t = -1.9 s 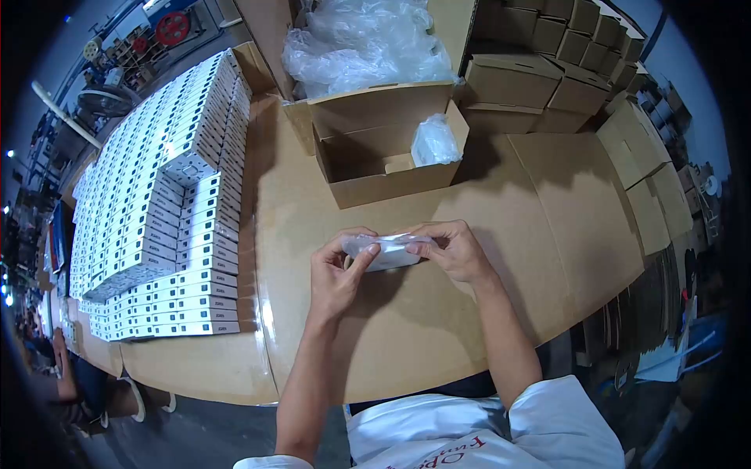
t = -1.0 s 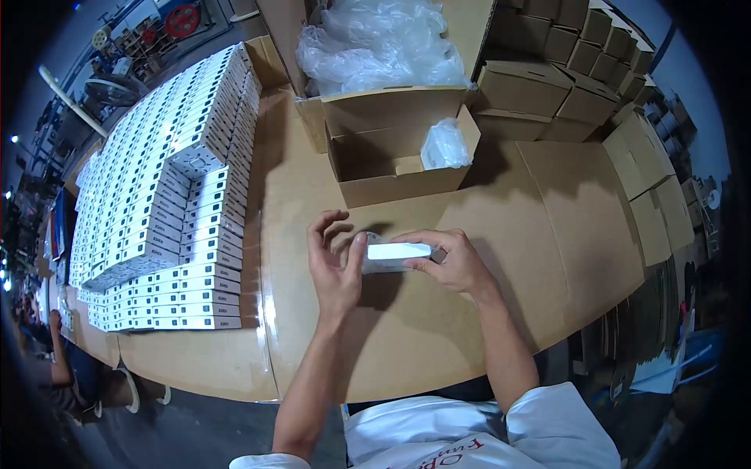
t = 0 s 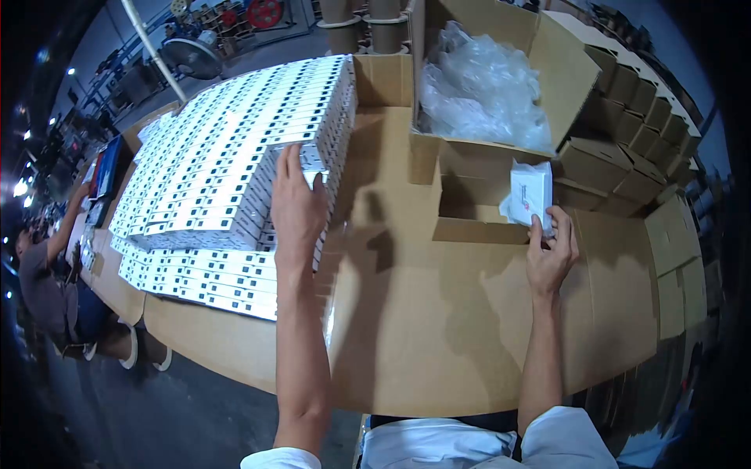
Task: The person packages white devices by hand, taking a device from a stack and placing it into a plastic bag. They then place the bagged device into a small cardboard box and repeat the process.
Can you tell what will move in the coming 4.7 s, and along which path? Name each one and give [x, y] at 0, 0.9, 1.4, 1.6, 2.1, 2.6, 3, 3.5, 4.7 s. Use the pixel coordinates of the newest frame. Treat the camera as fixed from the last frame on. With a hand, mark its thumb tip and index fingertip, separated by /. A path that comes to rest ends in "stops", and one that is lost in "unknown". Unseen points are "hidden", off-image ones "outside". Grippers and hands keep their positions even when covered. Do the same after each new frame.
white device in clear plastic bag: [529, 196] [514, 202] stops
white square device: [296, 159] [292, 162] [400, 245] [443, 279] [470, 271] [478, 271] [500, 278] [485, 271] [521, 252]
clear plastic bag: hidden hidden hidden hidden [488, 45] [494, 32] [482, 258] [464, 310] [484, 271]
left hand: [316, 176]/[295, 144] [301, 174]/[296, 148] [397, 272]/[354, 236] [416, 291]/[405, 272] [491, 50]/[485, 34] [494, 27]/[479, 23] [465, 235]/[461, 230] [464, 256]/[458, 259] [492, 285]/[476, 252]
right hand: [537, 219]/[548, 208] [519, 214]/[523, 210] [438, 287]/[454, 243] [447, 290]/[462, 251] [471, 286]/[467, 265] [476, 293]/[470, 280] [499, 274]/[485, 272] [482, 307]/[475, 290] [510, 275]/[509, 263]

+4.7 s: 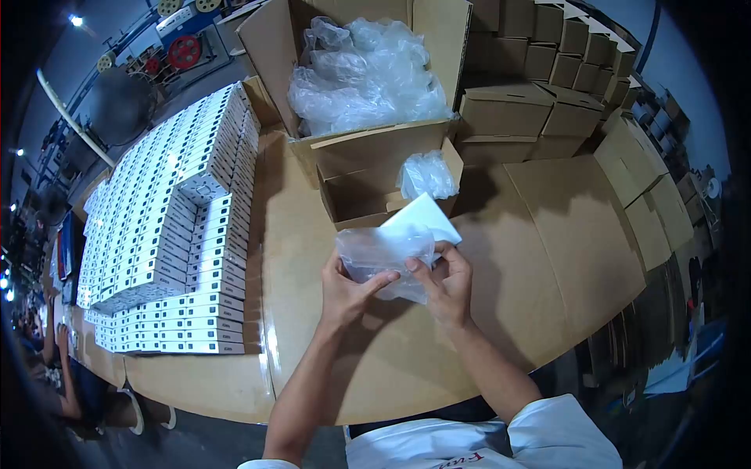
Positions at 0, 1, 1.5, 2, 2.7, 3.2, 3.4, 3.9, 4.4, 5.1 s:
white square device: [421, 231] [429, 236] [421, 244] [398, 234] [395, 269] [395, 266] [400, 272] [400, 269] [396, 273] [423, 185]
clear plastic bag: [385, 263] [396, 276] [396, 278] [394, 276] [395, 266] [396, 264] [400, 270] [400, 265] [396, 273] [421, 189]
left hand: [398, 275]/[374, 244] [406, 285]/[380, 246] [407, 284]/[382, 246] [369, 247]/[377, 245] [359, 247]/[379, 231] [366, 248]/[377, 231] [393, 268]/[389, 266] [382, 258]/[369, 268] [386, 276]/[384, 248] [226, 193]/[214, 177]
right hand: [414, 259]/[414, 246] [440, 252]/[467, 225] [434, 253]/[451, 227] [409, 266]/[429, 209] [421, 260]/[421, 248] [406, 265]/[403, 246] [413, 267]/[407, 257] [409, 290]/[395, 273] [405, 279]/[400, 259] [439, 208]/[447, 191]

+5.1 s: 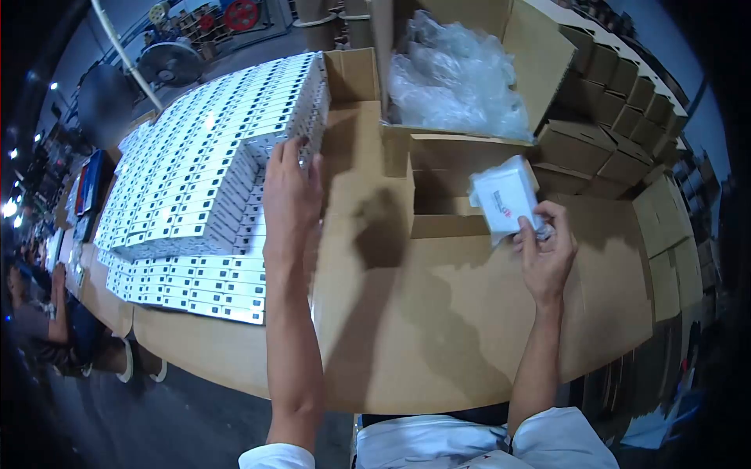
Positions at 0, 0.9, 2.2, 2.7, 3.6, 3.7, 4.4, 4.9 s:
white square device: [507, 199] [487, 186] stops
clear plastic bag: [505, 202] [486, 187] stops
white square device: hidden [256, 153] [425, 265] [442, 260] [475, 242] [471, 246] [477, 260] [468, 253]
clear plastic bag: hidden hidden [444, 28] outside [449, 270] [445, 281] [432, 263] [445, 275]
left hand: [315, 159]/[304, 140] [265, 159]/[259, 141] [433, 37]/[445, 29] outside [426, 254]/[428, 259] [427, 257]/[424, 271] [410, 251]/[407, 264] [436, 268]/[434, 266]
right hand: [521, 224]/[532, 211] [499, 203]/[505, 186] [433, 283]/[442, 250] [453, 285]/[445, 274] [472, 268]/[469, 272] [469, 268]/[466, 272] [502, 255]/[469, 269] [467, 273]/[465, 268]

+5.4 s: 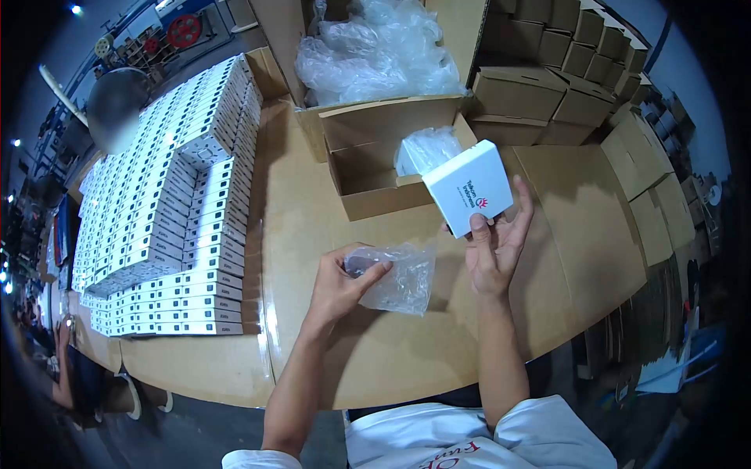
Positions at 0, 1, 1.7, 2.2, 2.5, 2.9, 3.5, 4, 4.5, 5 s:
white square device: [468, 189] [405, 244] [393, 247] [450, 197] [419, 219] [425, 230] [394, 223] [394, 248] [388, 248] [387, 259]
clear plastic bag: [394, 278] [395, 313] [401, 329] [392, 284] [384, 286] [388, 289] [380, 277] [393, 269] [388, 244] [387, 257]
left hand: [388, 267]/[382, 264] [384, 268]/[362, 304] [404, 312]/[401, 298] [390, 272]/[380, 266] [385, 262]/[378, 261] [379, 257]/[378, 259] [361, 238]/[368, 240] [351, 235]/[369, 228] [346, 240]/[360, 219] [387, 266]/[387, 247]
right hand: [478, 215]/[503, 179] [411, 288]/[410, 266] [395, 307]/[398, 272] [451, 228]/[489, 182] [430, 246]/[462, 205] [440, 250]/[458, 214] [406, 259]/[422, 200] [412, 251]/[409, 225] [409, 243]/[420, 197] [409, 255]/[403, 246]

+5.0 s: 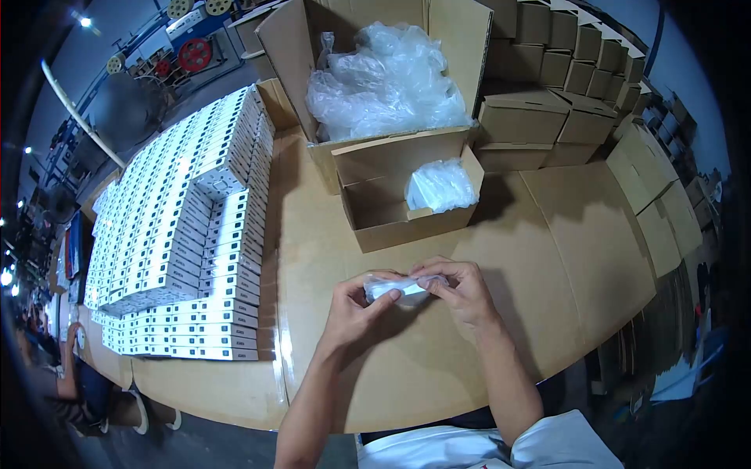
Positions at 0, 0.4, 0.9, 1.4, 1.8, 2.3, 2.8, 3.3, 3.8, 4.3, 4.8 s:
white square device: [399, 291] [403, 291] [402, 289] [404, 290] [403, 291] [401, 293] [411, 177] [413, 190] stops
clear plastic bag: [399, 288] [403, 287] [402, 287] [404, 284] [403, 289] [399, 293] [408, 179] [411, 192] stops
white square device: hidden hidden hidden hidden hidden hidden hidden [206, 182] [202, 213] [380, 279] [396, 278]
left hand: [400, 297]/[399, 279] [395, 287]/[399, 279] [389, 286]/[382, 292] [387, 276]/[376, 289] [378, 274]/[366, 272] [391, 303]/[375, 264] [213, 184]/[203, 164] [204, 188]/[206, 169] [212, 244]/[196, 227] [316, 273]/[321, 251] [400, 42]/[391, 40]
right hand: [420, 286]/[414, 277] [414, 280]/[411, 265] [417, 282]/[411, 278] [413, 308]/[398, 293] [412, 302]/[402, 279] [423, 299]/[415, 278] [422, 207]/[433, 188] [423, 204]/[428, 187] [415, 208]/[417, 198] [389, 291]/[389, 255] [406, 299]/[392, 285]

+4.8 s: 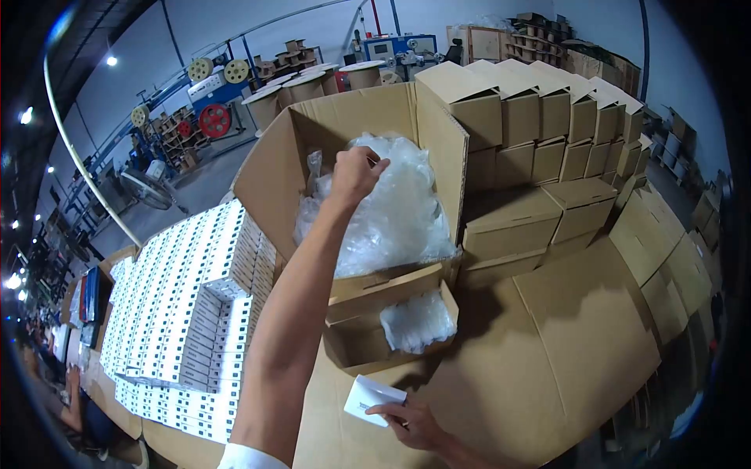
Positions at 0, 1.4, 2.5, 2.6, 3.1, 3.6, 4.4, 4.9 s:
white square device: [374, 401] [433, 370] [391, 385] [385, 394] [390, 399] [382, 401] [385, 381] [452, 358]
clear plastic bag: [378, 158] [366, 393] [369, 438] [368, 431] [361, 400] [351, 419] [360, 418] [378, 415]
left hand: [383, 164]/[375, 160] [342, 402]/[334, 379] [354, 415]/[361, 401] [356, 412]/[364, 402] [334, 399]/[342, 392] [310, 396]/[321, 399] [317, 396]/[328, 400] [378, 421]/[364, 399]
right hand: [384, 417]/[369, 408] [399, 410]/[412, 393] [384, 427]/[375, 405] [385, 428]/[377, 412] [369, 425]/[380, 407] [379, 427]/[382, 416] [382, 406]/[383, 403] [449, 385]/[451, 361]

